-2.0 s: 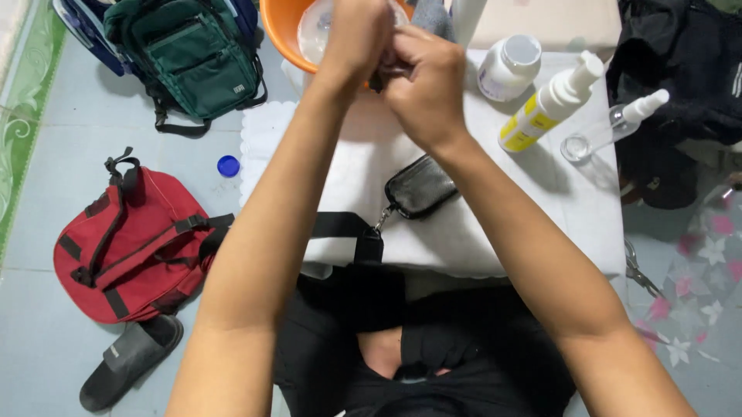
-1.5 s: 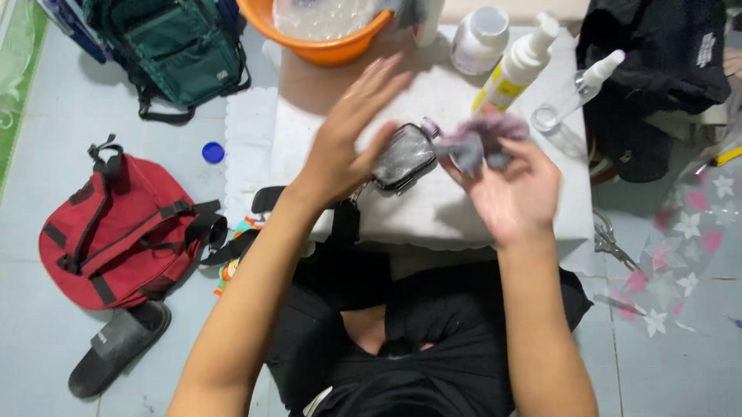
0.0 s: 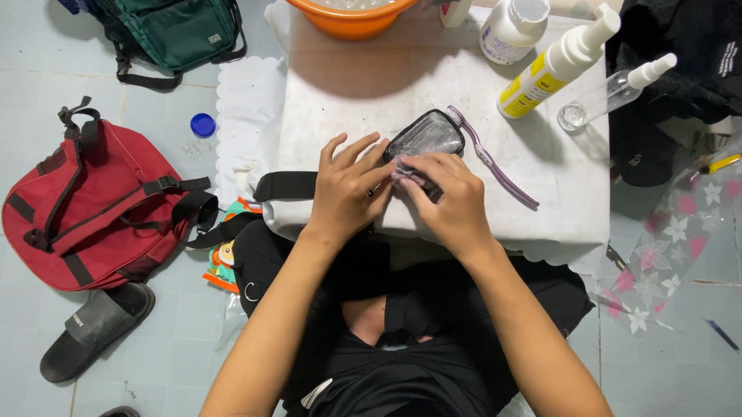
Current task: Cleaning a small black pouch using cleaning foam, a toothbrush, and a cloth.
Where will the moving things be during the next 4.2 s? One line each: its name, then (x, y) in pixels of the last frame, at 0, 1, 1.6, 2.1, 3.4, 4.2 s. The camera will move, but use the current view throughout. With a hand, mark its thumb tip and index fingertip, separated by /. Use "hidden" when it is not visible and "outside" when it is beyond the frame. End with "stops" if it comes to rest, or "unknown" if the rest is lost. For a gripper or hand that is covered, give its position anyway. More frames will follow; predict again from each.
small black zip pouch with strap: (425, 141) (430, 141) (420, 153) (424, 140) (403, 164) (403, 163)
pink and grey cloth: (414, 177) (408, 174) (471, 137) (401, 157) (414, 154) (414, 153)
left hand: (394, 175)/(398, 166) (389, 171)/(396, 163) (398, 179)/(377, 124) (408, 181)/(362, 120) (381, 167)/(357, 188) (379, 162)/(358, 185)
right hand: (406, 180)/(403, 162) (402, 164)/(404, 160) (461, 135)/(464, 124) (402, 160)/(394, 151) (396, 153)/(405, 144) (405, 156)/(404, 151)

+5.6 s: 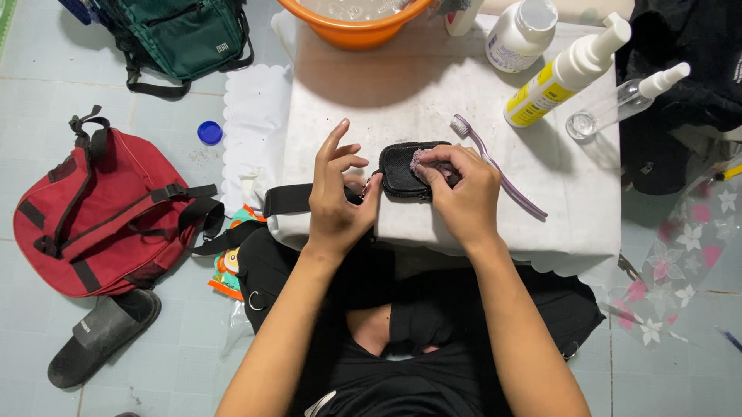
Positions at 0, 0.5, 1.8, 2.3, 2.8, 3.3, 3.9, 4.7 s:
pink and grey cloth: (431, 168) (432, 168) (435, 169) (404, 168) (412, 179) (438, 167) (438, 168) (431, 158)
left hand: (376, 166)/(363, 164) (373, 174)/(375, 169) (377, 179)/(387, 168) (374, 178)/(387, 165) (375, 179)/(388, 162) (385, 191)/(326, 119) (421, 204)/(384, 117) (414, 201)/(396, 120)
right hand: (416, 166)/(420, 164) (416, 166)/(418, 163) (417, 175)/(419, 160) (401, 165)/(396, 154) (402, 179)/(399, 167) (422, 164)/(424, 152) (420, 165)/(422, 152) (427, 178)/(414, 168)

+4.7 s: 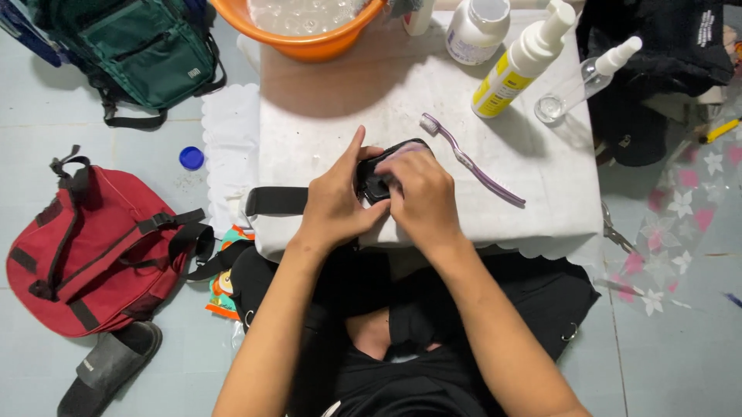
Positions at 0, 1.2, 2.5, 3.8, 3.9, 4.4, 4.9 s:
small black zip pouch with strap: (384, 171) (381, 173) (396, 166) (389, 174) (383, 173) (373, 176) (406, 162)
pink and grey cloth: (401, 160) (396, 166) (396, 179) (423, 146) (400, 155) (388, 155) (358, 174)
left hand: (390, 203)/(360, 127) (391, 204)/(363, 133) (390, 201)/(368, 138) (394, 195)/(352, 123) (390, 197)/(353, 124) (386, 196)/(351, 123) (378, 193)/(331, 118)
right hand: (400, 180)/(384, 171) (408, 181)/(394, 192) (388, 184)/(384, 176) (413, 149)/(412, 136) (393, 158)/(389, 145) (381, 153)/(384, 148) (363, 178)/(350, 170)

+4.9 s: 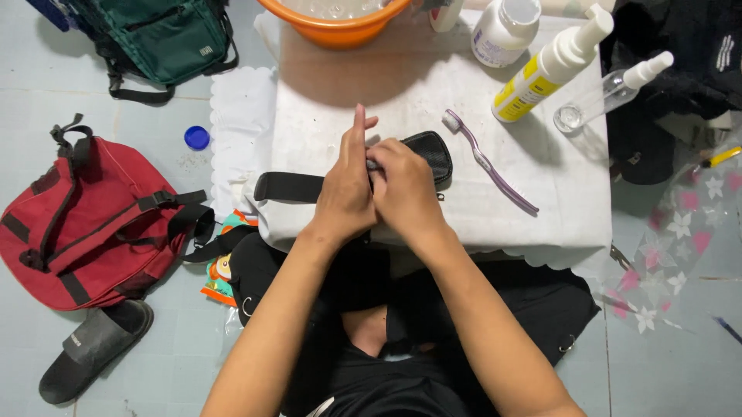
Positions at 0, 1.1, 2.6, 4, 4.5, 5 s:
small black zip pouch with strap: (422, 158) (405, 159) (410, 180) (403, 171) (405, 171) (398, 162)
pink and grey cloth: (373, 166) (461, 158) (459, 164) (450, 165) (451, 164) (452, 158)
left hand: (391, 186)/(353, 105) (416, 193)/(372, 115) (389, 180)/(411, 186) (391, 191)/(314, 133) (241, 126)/(284, 123) (371, 154)/(363, 134)
right hand: (377, 170)/(366, 161) (459, 146)/(459, 140) (453, 153)/(456, 149) (417, 182)/(427, 164) (415, 176)/(426, 160) (446, 159)/(452, 132)

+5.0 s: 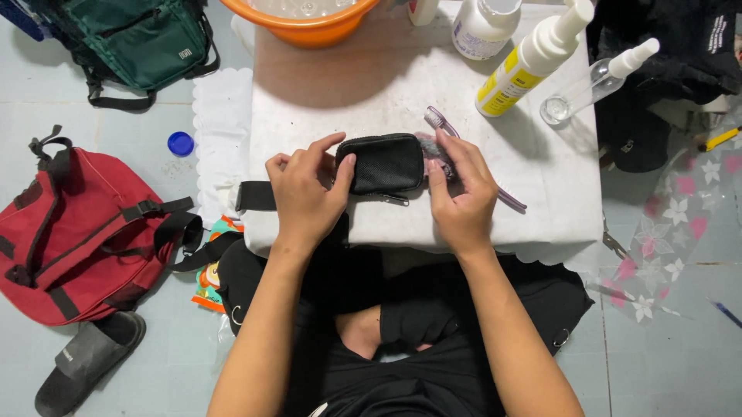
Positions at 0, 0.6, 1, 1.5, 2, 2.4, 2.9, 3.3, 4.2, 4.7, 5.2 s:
pink and grey cloth: (437, 158) (414, 148) (363, 170) (380, 159) (404, 148) (404, 149) (405, 146) (406, 148) (441, 137) (366, 170) (391, 140)
left hand: (355, 156)/(345, 136) (391, 185)/(354, 134) (370, 184)/(361, 141) (392, 192)/(356, 126) (399, 191)/(343, 109) (404, 180)/(353, 102) (399, 186)/(356, 107) (395, 184)/(359, 109) (399, 199)/(369, 142) (388, 183)/(371, 142) (400, 197)/(370, 142)
right hand: (431, 159)/(436, 131) (414, 160)/(419, 135) (366, 180)/(355, 165) (393, 172)/(378, 161) (402, 155)/(401, 144) (407, 165)/(403, 143) (407, 164)/(405, 141) (408, 161)/(407, 140) (437, 140)/(442, 122) (364, 184)/(347, 177) (406, 142)/(380, 137)

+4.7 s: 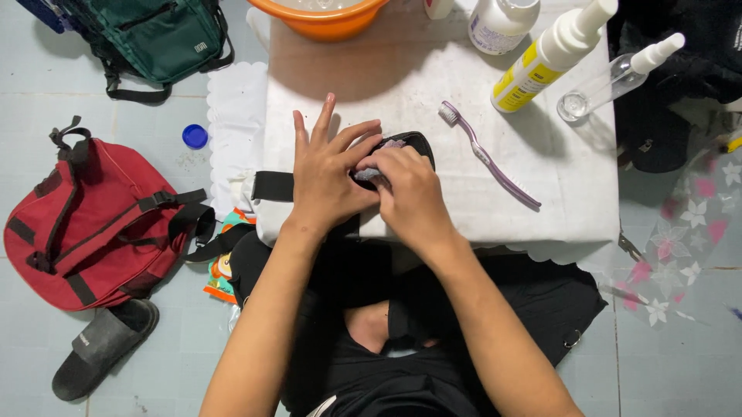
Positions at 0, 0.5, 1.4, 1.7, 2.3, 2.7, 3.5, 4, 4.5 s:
small black zip pouch with strap: (399, 151) (386, 160) (391, 161) (396, 156) (401, 166) (395, 151) stops
pink and grey cloth: (378, 164) (404, 134) (430, 144) (450, 159) (446, 109) stops
purple toothbrush: (487, 159) (487, 159) (487, 159) (487, 159) (487, 159) (497, 152) outside outside outside
left hand: (400, 179)/(384, 137) (411, 193)/(383, 137) (414, 190)/(385, 136) (415, 192)/(380, 133) (406, 180)/(381, 137) (397, 163)/(374, 134) (394, 166)/(374, 144) stops
right hand: (376, 178)/(359, 171) (419, 138)/(393, 131) (447, 162)/(416, 171) (460, 164)/(443, 150) (543, 130)/(565, 110) (501, 179)/(522, 168) outside outside outside

